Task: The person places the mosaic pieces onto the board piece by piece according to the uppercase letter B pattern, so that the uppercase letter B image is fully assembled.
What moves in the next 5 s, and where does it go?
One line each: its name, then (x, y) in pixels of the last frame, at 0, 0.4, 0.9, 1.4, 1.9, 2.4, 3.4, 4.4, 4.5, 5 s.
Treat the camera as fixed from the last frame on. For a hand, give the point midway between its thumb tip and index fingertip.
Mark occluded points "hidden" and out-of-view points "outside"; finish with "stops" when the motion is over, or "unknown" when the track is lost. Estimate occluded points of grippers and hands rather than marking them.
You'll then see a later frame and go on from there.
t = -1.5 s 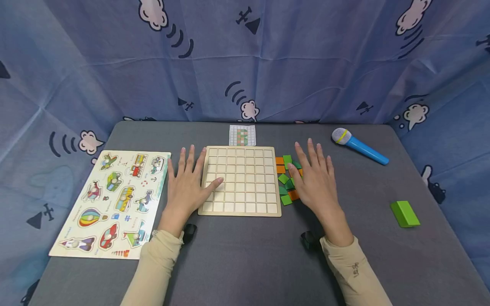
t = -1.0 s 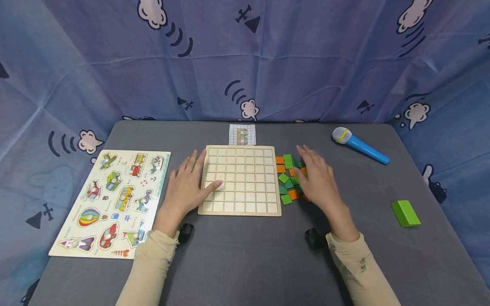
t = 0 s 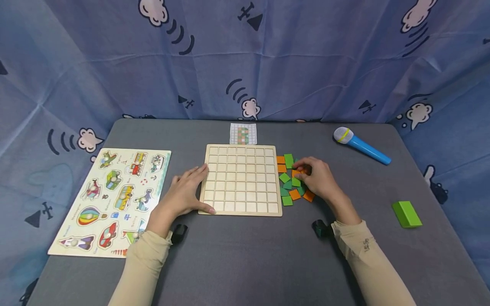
orange square tile: (296, 173) (296, 173) (289, 165) (252, 165) (239, 162) (234, 159) stops
right hand: (302, 171) (302, 172) (294, 167) (261, 163) (247, 160) (242, 156) (250, 160) (296, 159) stops

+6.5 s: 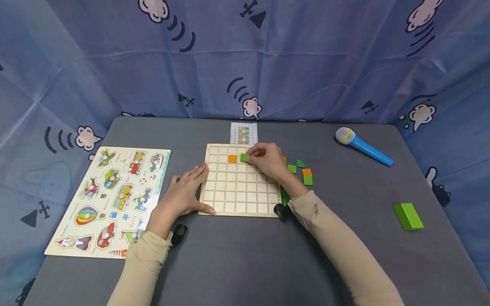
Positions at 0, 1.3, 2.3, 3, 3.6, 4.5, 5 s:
teal quarter-circle tile: (300, 163) hidden (299, 162) (268, 158) (253, 159) stops
right hand: (255, 157) (292, 153) (306, 161) (276, 157) (262, 158) stops

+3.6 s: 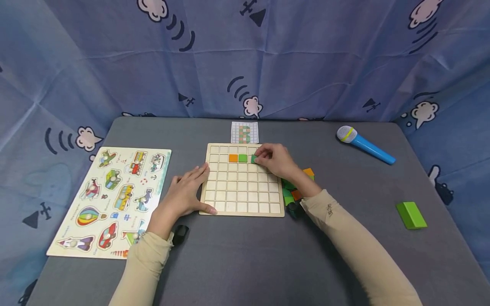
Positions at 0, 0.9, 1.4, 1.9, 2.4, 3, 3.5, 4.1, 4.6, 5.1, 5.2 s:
green square tile: (293, 168) (293, 168) (293, 168) (293, 168) (293, 168) (293, 168) (293, 167) (276, 158) (248, 165) (238, 166) (237, 166)
right hand: (263, 158) (260, 159) (264, 160) (286, 159) (300, 167) (306, 171) (302, 169) (285, 158) (257, 167) (248, 168) (246, 168)

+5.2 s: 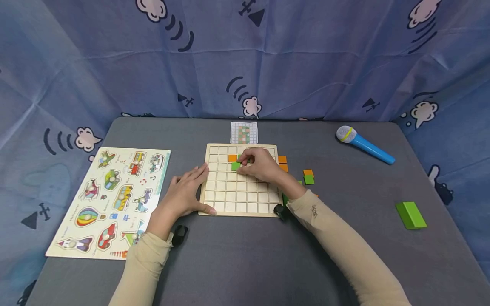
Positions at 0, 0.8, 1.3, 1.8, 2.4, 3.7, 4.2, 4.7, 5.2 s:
orange square tile: (284, 167) (284, 167) (284, 167) (284, 167) (284, 167) (260, 165) (251, 167) stops
right hand: (245, 168) (245, 168) (267, 168) (283, 168) (291, 170) (269, 164) (260, 165) (261, 166) (271, 165)

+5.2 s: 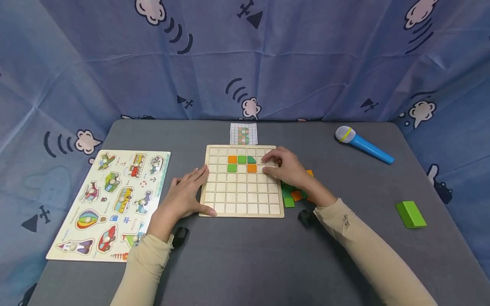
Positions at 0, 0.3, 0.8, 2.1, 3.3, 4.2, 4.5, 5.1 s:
orange square tile: (282, 159) (282, 159) (282, 159) (282, 157) (265, 161) (232, 177) stops
right hand: (271, 166) (281, 170) (290, 177) (289, 165) (272, 161) (240, 176) (241, 176) (267, 169)

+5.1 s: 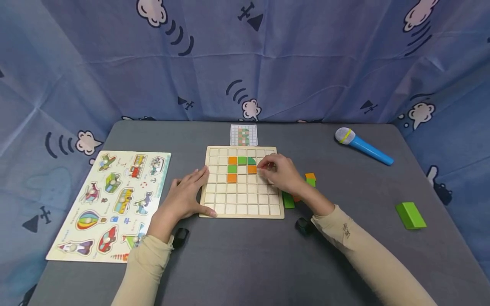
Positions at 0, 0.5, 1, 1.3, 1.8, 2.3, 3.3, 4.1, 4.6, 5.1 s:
green square tile: (285, 179) (285, 179) (285, 179) (285, 178) (281, 170) (251, 175) (242, 179) stops
right hand: (267, 170) (292, 168) (299, 173) (293, 179) (289, 169) (260, 174) (252, 176) (282, 173) (299, 170) (308, 178)

